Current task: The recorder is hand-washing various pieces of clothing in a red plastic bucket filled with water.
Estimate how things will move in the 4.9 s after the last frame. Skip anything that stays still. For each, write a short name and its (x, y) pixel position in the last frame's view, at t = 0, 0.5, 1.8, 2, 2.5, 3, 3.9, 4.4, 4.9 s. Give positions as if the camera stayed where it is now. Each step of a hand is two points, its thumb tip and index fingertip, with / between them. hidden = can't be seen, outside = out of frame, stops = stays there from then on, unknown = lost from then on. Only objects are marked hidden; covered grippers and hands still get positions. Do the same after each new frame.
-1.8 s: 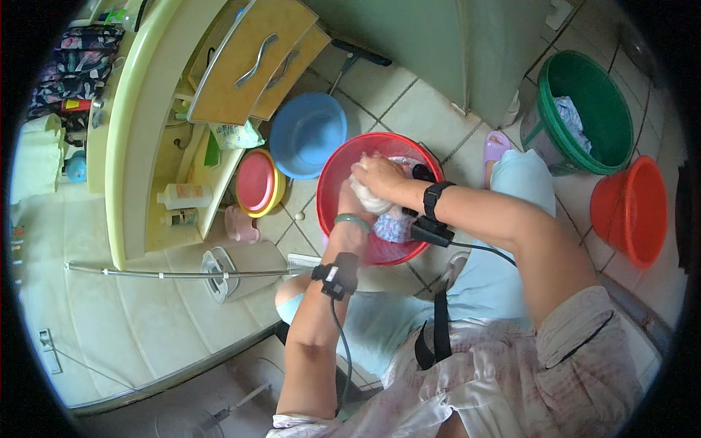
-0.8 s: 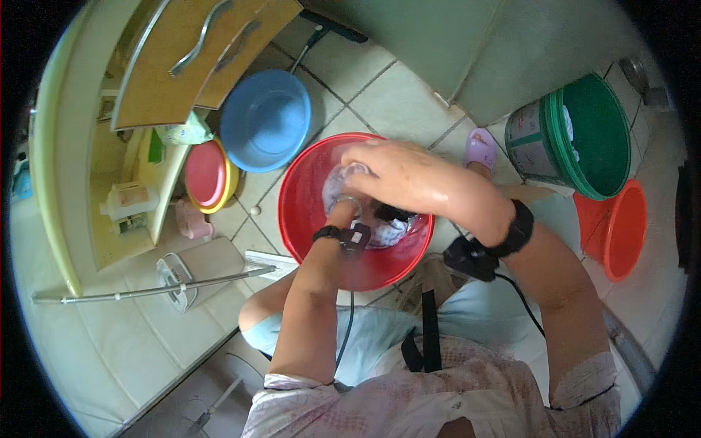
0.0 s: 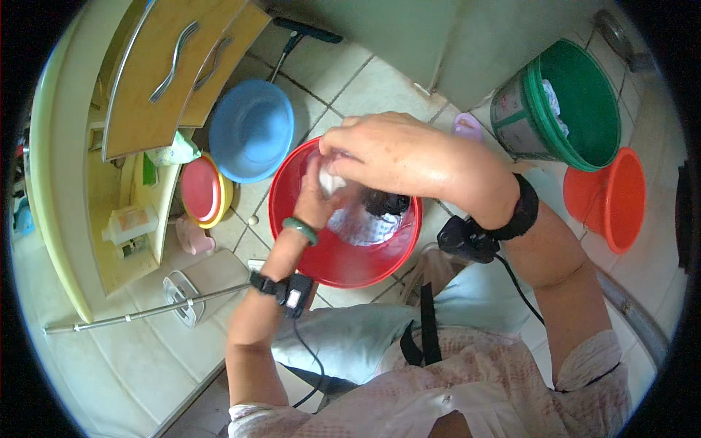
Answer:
white cloth: (330, 181) hidden (314, 201) (329, 220) (330, 203) (330, 185) (313, 205) (323, 211) (331, 213)
left hand: (343, 194)/(327, 160) (350, 192)/(359, 173) (308, 190)/(330, 184) (323, 186)/(344, 180) (358, 187)/(349, 176) (349, 203)/(345, 186) (282, 195)/(294, 180) (303, 177)/(305, 173) (322, 187)/(322, 184)
right hand: (339, 167)/(338, 153) (340, 171)/(340, 155) (309, 208)/(314, 202) (333, 197)/(336, 195) (321, 178)/(319, 158) (332, 183)/(335, 167) (309, 173)/(300, 193) (313, 206)/(311, 195) (325, 241)/(312, 218)

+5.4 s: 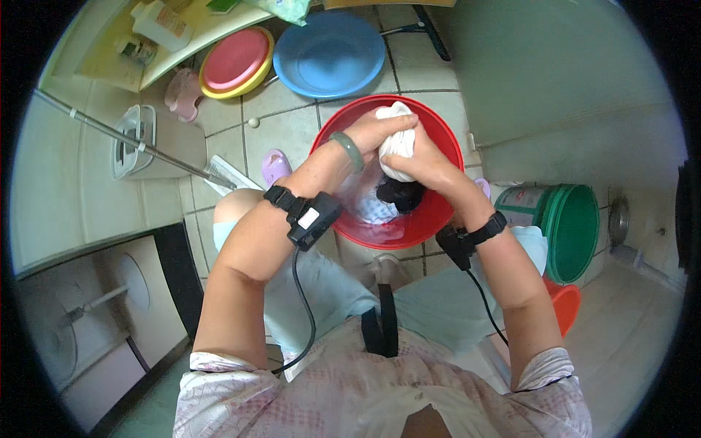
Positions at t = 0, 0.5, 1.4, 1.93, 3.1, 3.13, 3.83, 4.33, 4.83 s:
white cloth: (396, 140) (391, 147) (484, 140) hidden hidden hidden hidden hidden hidden
black garment: (401, 195) (401, 195) (401, 195) (401, 195) (399, 192) (403, 189) (433, 149) (405, 136) (351, 152)
left hand: (414, 118)/(418, 121) (399, 116)/(399, 114) (397, 97)/(404, 109) (373, 88)/(383, 99) (398, 115)/(402, 119) (402, 118)/(405, 122) (412, 129)/(413, 121) (369, 80)/(372, 71) (328, 71)/(335, 67)
right hand: (389, 154)/(397, 116) (384, 158)/(379, 151) (487, 172)/(502, 136) (570, 197)/(574, 175) (435, 164)/(435, 173) (438, 161)/(438, 171) (524, 95)/(511, 100) (509, 82)/(500, 87) (478, 98)/(472, 96)

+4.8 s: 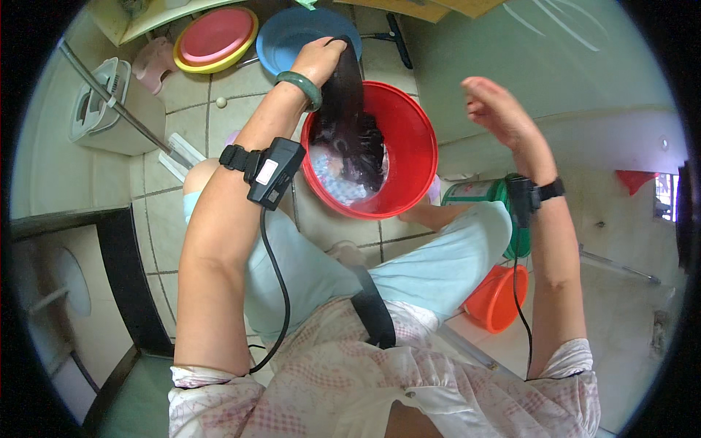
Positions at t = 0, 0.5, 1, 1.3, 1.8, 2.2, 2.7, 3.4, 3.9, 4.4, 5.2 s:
black garment: (346, 120) (350, 163) (358, 178) (361, 163) (363, 181) stops
floral print garment: hidden hidden hidden hidden (348, 146) (345, 159) (376, 145) (500, 101) (410, 100) (366, 157) (384, 112)
left hand: (340, 44)/(342, 44) (362, 118)/(362, 111) (346, 131)/(344, 118) (343, 142)/(346, 120) (347, 128)/(346, 118) (341, 111)/(339, 97) (345, 113)/(343, 98) (421, 143)/(423, 133) (392, 72)/(405, 86) (366, 114)/(380, 125) (331, 72)/(330, 65)
right hand: (471, 85)/(463, 86) (359, 205)/(362, 200) (372, 146)/(378, 146) (359, 159)/(363, 157) (350, 179)/(351, 175) (361, 210)/(362, 201) (399, 146)/(388, 144) (580, 91)/(555, 71) (445, 89)/(435, 81) (368, 108)/(373, 119) (438, 105)/(428, 100)

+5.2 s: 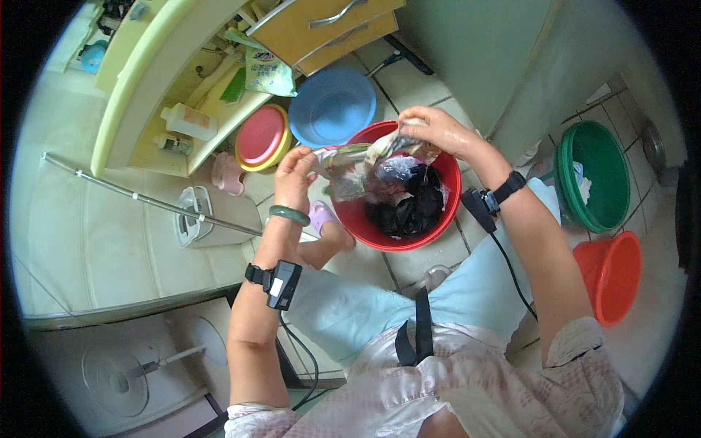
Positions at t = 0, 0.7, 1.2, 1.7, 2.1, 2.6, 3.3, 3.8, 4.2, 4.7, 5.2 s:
floral print garment: (365, 162) (348, 136) (402, 167) (361, 170) (348, 147) (381, 136) (409, 143) (390, 137) (363, 115) (389, 167) (351, 99)
left hand: (311, 157)/(309, 151) (251, 109)/(248, 101) (407, 170)/(396, 131) (341, 137)/(346, 131) (265, 131)/(269, 120) (298, 147)/(295, 149) (355, 181)/(354, 175) (304, 132)/(313, 128) (210, 52)/(252, 38) (370, 125)/(375, 119) (220, 50)/(247, 44)
right hand: (402, 129)/(399, 126) (443, 116)/(444, 114) (398, 146)/(390, 138) (383, 173)/(373, 155) (412, 117)/(409, 120) (465, 73)/(457, 73) (492, 57)/(485, 57) (501, 53)/(490, 53) (495, 51)/(474, 50) (414, 116)/(404, 118) (451, 80)/(437, 87)

